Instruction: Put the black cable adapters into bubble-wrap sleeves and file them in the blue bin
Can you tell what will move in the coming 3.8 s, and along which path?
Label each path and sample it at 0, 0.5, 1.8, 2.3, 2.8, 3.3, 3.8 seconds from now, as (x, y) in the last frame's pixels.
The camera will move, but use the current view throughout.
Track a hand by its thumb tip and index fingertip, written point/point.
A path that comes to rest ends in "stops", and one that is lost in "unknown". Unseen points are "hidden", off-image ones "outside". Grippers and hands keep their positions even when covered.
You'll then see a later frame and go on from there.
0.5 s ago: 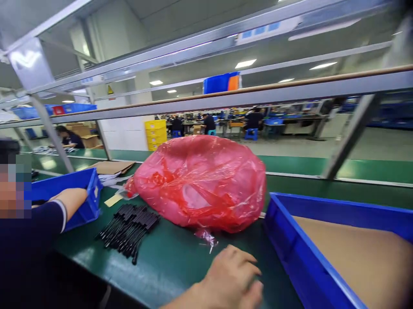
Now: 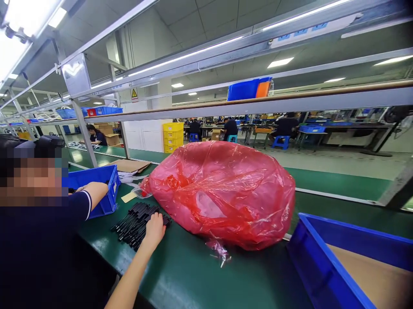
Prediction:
black cable adapter: (164, 221) (183, 224) (201, 232) (208, 240) (207, 239) (208, 242) (202, 233)
left hand: (161, 224)/(165, 221) (182, 222)/(179, 221) (200, 224)/(206, 224) (206, 234)/(212, 229) (206, 233)/(211, 229) (207, 235)/(212, 231) (201, 225)/(205, 224)

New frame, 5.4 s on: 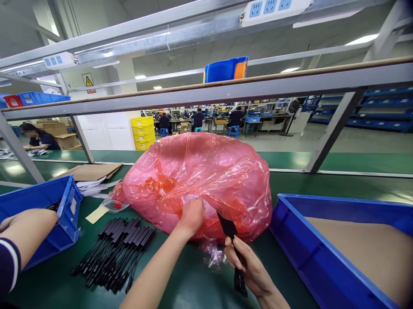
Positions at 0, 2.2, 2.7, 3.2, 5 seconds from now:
bubble-wrap sleeve: hidden (181, 292) (220, 288) (258, 284) (251, 269)
black cable adapter: hidden hidden hidden (147, 236) (197, 247)

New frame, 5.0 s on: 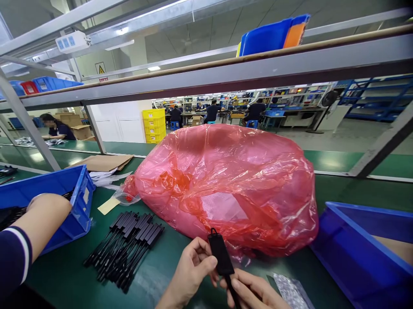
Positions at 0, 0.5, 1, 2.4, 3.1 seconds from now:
black cable adapter: (222, 257) (223, 258) (224, 270) (231, 277) (208, 252)
left hand: (217, 258)/(211, 257) (215, 255)/(208, 255) (219, 260)/(215, 260) (224, 268)/(224, 252) (201, 241)/(203, 236)

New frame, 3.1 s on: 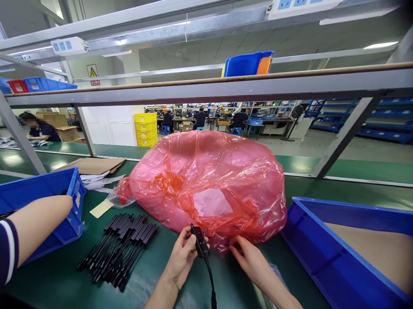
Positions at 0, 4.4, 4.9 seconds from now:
black cable adapter: (201, 245) (285, 291) hidden
bubble-wrap sleeve: hidden (292, 300) (281, 297)
right hand: (230, 245)/(232, 250) outside unknown

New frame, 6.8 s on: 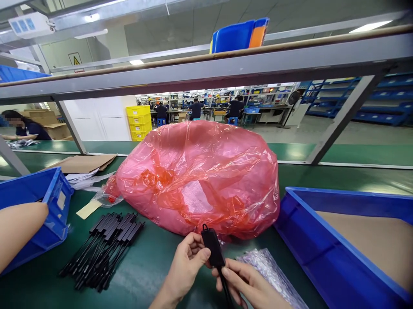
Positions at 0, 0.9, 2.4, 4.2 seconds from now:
black cable adapter: (214, 250) (224, 268) (200, 245) (249, 229)
left hand: (211, 248)/(209, 248) (222, 265)/(227, 249) (194, 239)/(199, 231) (186, 221)/(190, 223)
right hand: (219, 265)/(212, 277) (230, 257)/(227, 255) (230, 241)/(230, 247) (256, 247)/(242, 249)

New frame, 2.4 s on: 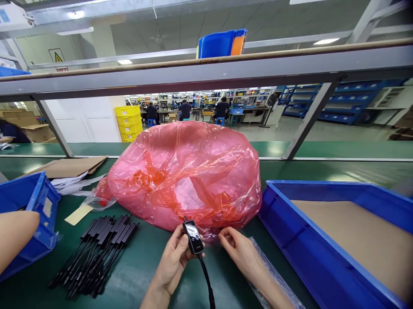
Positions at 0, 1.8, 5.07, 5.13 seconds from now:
black cable adapter: (194, 239) (237, 220) hidden hidden
bubble-wrap sleeve: hidden (191, 203) (266, 272) (266, 272)
left hand: (189, 235)/(193, 227) (181, 218)/(184, 219) (135, 243)/(137, 242) (140, 247)/(142, 242)
right hand: (221, 234)/(222, 240) (244, 236)/(232, 240) unknown

